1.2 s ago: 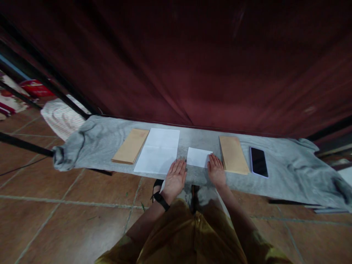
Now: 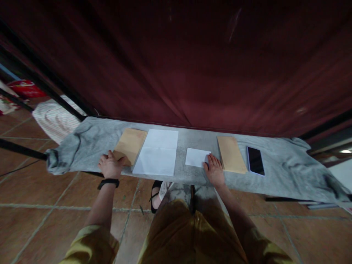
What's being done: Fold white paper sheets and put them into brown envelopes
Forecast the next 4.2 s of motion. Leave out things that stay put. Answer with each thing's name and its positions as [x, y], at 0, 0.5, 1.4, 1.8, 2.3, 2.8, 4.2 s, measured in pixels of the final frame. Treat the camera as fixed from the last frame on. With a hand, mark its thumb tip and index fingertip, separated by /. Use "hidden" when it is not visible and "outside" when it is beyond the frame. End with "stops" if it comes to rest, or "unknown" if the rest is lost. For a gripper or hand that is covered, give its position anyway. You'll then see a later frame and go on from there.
brown envelope: [129, 147] [122, 145] [165, 156] stops
left hand: [125, 157]/[109, 151] [113, 154]/[110, 154] [181, 162]/[173, 168] [183, 166]/[178, 167] [185, 169]/[182, 170] [202, 178]/[199, 165] [192, 175]/[191, 159]
right hand: [205, 164]/[208, 156] [205, 164]/[208, 156] [206, 164]/[208, 156] [206, 164]/[208, 156] [206, 164]/[208, 155] [206, 164]/[208, 155] [201, 167]/[198, 157]

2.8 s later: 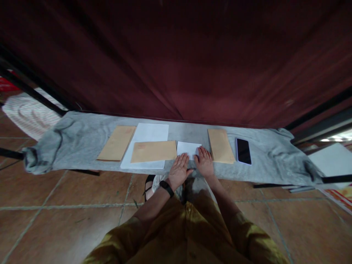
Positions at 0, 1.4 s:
left hand: [192, 170]/[189, 158] [182, 168]/[181, 153]
right hand: [196, 156]/[198, 148] [190, 160]/[188, 151]

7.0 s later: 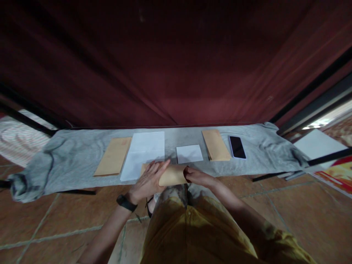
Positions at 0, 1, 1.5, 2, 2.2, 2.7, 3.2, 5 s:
brown envelope: [165, 175] [165, 169] [167, 168] [158, 163] [156, 163] [154, 165] [152, 165] [161, 168]
folded white paper: [189, 153] [189, 153] [189, 153] [189, 153] [188, 153] [190, 154] [190, 153] [188, 167]
left hand: [164, 184]/[170, 161] [162, 179]/[166, 158] [164, 177]/[169, 156] [156, 173]/[160, 152] [153, 172]/[156, 152] [153, 174]/[156, 155] [152, 175]/[153, 155] [161, 176]/[166, 158]

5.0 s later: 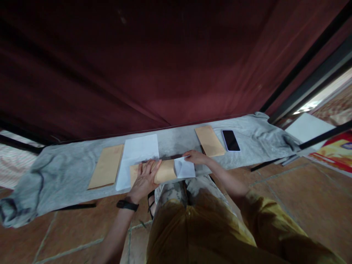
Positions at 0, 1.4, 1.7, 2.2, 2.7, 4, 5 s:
brown envelope: [156, 172] [163, 171] [163, 171] [164, 171] [165, 169] [179, 146] [179, 146]
left hand: [157, 180]/[160, 162] [162, 183]/[166, 161] [162, 183]/[167, 161] [163, 182]/[168, 161] [165, 178]/[169, 158] [180, 168]/[184, 162] [181, 168]/[183, 166]

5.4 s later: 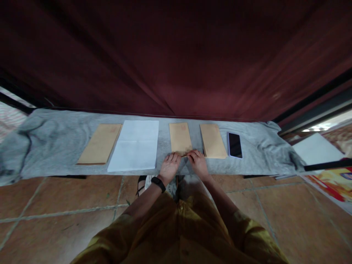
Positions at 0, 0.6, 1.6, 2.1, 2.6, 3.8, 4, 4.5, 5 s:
left hand: [177, 162]/[180, 159] [179, 165]/[186, 157] [182, 170]/[188, 162] [185, 169]/[188, 159] [184, 168]/[187, 159] [176, 168]/[178, 157] [177, 168]/[178, 157] [176, 163]/[176, 157] [176, 155]/[172, 147]
right hand: [188, 156]/[186, 156] [189, 155]/[187, 155] [188, 155]/[186, 155] [191, 155]/[187, 153] [183, 165]/[182, 155] [178, 166]/[179, 156] [180, 166]/[180, 156] [185, 165]/[186, 155] [185, 165]/[186, 155]

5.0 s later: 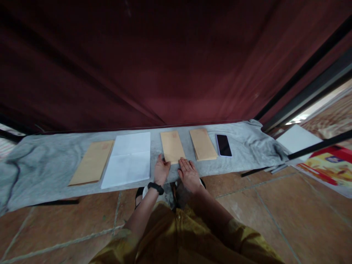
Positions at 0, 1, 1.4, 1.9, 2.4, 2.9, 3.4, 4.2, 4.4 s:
brown envelope: [172, 147] [175, 148] [174, 149] [173, 149] [173, 149] [180, 148] [169, 147] [174, 149] [174, 150]
left hand: [169, 163]/[165, 156] [172, 164]/[171, 161] [171, 164]/[169, 161] [170, 164]/[168, 160] [172, 164]/[168, 161] [179, 164]/[175, 163] [166, 153]/[172, 157] [171, 165]/[168, 157] [170, 165]/[166, 158]
right hand: [179, 171]/[179, 161] [179, 163]/[172, 166] [178, 167]/[176, 169] [177, 172]/[175, 164] [186, 170]/[184, 162] [183, 160]/[179, 165] [182, 164]/[178, 154] [175, 176]/[171, 168] [175, 177]/[172, 168]

